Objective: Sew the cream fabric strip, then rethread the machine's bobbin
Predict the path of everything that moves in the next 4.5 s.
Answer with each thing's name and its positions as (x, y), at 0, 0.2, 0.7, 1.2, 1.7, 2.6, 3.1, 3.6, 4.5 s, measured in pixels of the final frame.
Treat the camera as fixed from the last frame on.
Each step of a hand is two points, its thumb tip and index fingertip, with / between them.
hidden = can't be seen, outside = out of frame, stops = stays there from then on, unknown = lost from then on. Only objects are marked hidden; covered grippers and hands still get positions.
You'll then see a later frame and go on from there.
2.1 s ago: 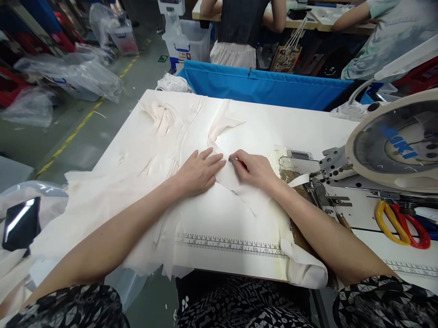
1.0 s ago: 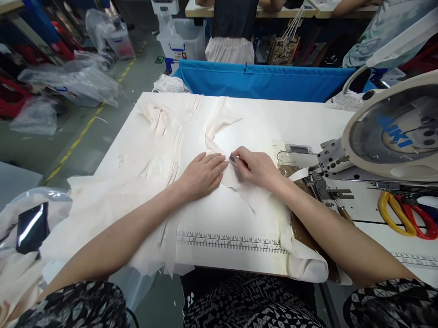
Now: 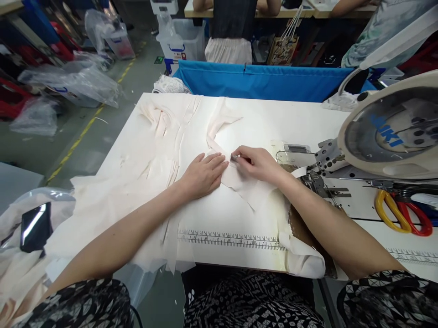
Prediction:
long cream fabric strip: (228, 170) (229, 170) (230, 174) (233, 176) (239, 177) (242, 178) (237, 172) (238, 170) (241, 172)
metal thread snips: (235, 158) (237, 157) (236, 162) (244, 166) (244, 164) (254, 171) (242, 161) (242, 159) (252, 165)
left hand: (219, 174)/(226, 164) (219, 175)/(226, 163) (220, 177)/(229, 166) (221, 178)/(229, 166) (234, 183)/(239, 171) (233, 185)/(239, 171) (233, 175)/(235, 164) (234, 177)/(237, 165) (232, 179)/(237, 166)
right hand: (239, 160)/(234, 161) (239, 159)/(234, 157) (239, 161)/(234, 161) (247, 168)/(242, 168) (247, 164)/(242, 163) (258, 171)/(252, 170) (246, 161)/(239, 160) (244, 160)/(238, 159) (256, 165)/(249, 166)

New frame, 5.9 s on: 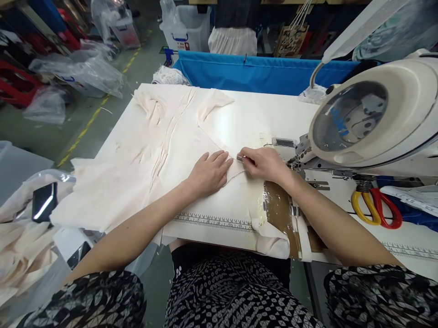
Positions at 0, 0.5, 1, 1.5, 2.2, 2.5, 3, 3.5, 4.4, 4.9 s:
long cream fabric strip: (233, 164) (237, 163) (238, 165) (244, 167) (244, 167) (246, 169) (246, 170) (244, 169) (243, 160) (242, 155)
metal thread snips: (241, 159) (244, 156) (243, 158) (253, 164) (248, 160) (254, 165) (249, 161) (248, 162) hidden hidden
left hand: (225, 172)/(232, 160) (228, 170)/(235, 161) (229, 173)/(236, 162) (236, 169)/(241, 163) (238, 176)/(244, 164) (236, 176)/(243, 165) (236, 177)/(244, 165) (237, 176)/(244, 165) (236, 159)/(238, 158) (234, 152)/(235, 155)
right hand: (243, 158)/(239, 159) (247, 158)/(242, 156) (245, 158)/(241, 158) (257, 165)/(252, 164) (250, 161)/(246, 160) (257, 165)/(252, 167) (251, 160)/(247, 159) (250, 162)/(247, 163) unknown

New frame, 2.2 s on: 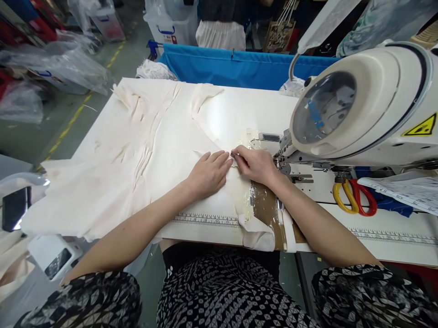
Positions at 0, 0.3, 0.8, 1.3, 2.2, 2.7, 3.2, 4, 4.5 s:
long cream fabric strip: (231, 163) (233, 165) (233, 166) (232, 165) (230, 157) (229, 151) (234, 147) (239, 154) (237, 157)
metal thread snips: (235, 156) (241, 161) (236, 157) (235, 158) hidden hidden (304, 201) stops
left hand: (225, 173)/(231, 161) (224, 173)/(231, 161) (224, 173)/(232, 162) (224, 173)/(232, 161) (222, 155)/(226, 154) (220, 148)/(222, 151) (230, 145)/(226, 140) (238, 155)/(234, 145) (237, 157)/(234, 144)
right hand: (237, 157)/(233, 156) (243, 161)/(239, 163) (238, 156)/(235, 155) (237, 158)/(235, 159) unknown

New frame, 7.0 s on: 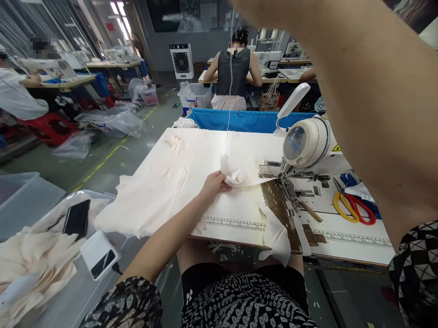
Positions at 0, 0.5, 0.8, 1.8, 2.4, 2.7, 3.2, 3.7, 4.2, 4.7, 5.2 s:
long cream fabric strip: (235, 175) (235, 169) (242, 164) (234, 168) (241, 167) (243, 169) (242, 168) (241, 168) (241, 166) (243, 170) (246, 172)
cream fabric piece: (275, 237) (275, 237) (275, 237) (219, 199) (241, 189) stops
left hand: (228, 178)/(229, 177) (218, 160)/(221, 162) (246, 170)/(240, 163) (236, 184)/(223, 184) (243, 163)/(242, 166) (246, 166)/(245, 169) (249, 168)/(247, 171) (249, 171)/(247, 169) (249, 173)/(244, 160) (252, 176)/(245, 161) (253, 179)/(245, 164)

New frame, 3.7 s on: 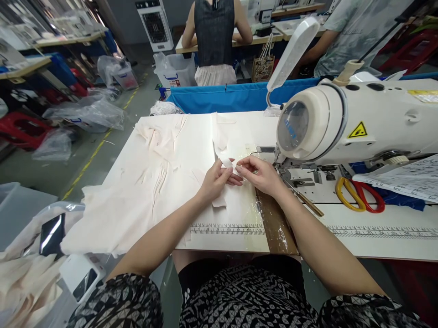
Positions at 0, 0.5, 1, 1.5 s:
left hand: (236, 166)/(235, 162) (235, 169)/(230, 151) (238, 173)/(231, 152) (241, 176)/(232, 155)

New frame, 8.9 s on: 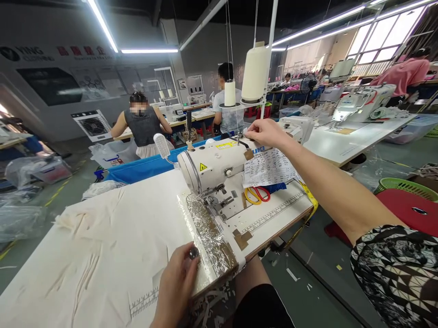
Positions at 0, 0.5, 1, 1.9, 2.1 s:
metal bobbin case: (194, 252) (190, 246) (186, 246) (203, 265) (206, 266)
bobbin with white thread: (245, 133) (260, 95) (244, 145) (213, 249) (215, 253)
left hand: (196, 262)/(194, 250) (191, 250)/(190, 241) (187, 249)/(186, 238) (205, 270)/(208, 258) (208, 272)/(210, 259)
right hand: (246, 134)/(249, 138) (255, 103)/(257, 105) unknown

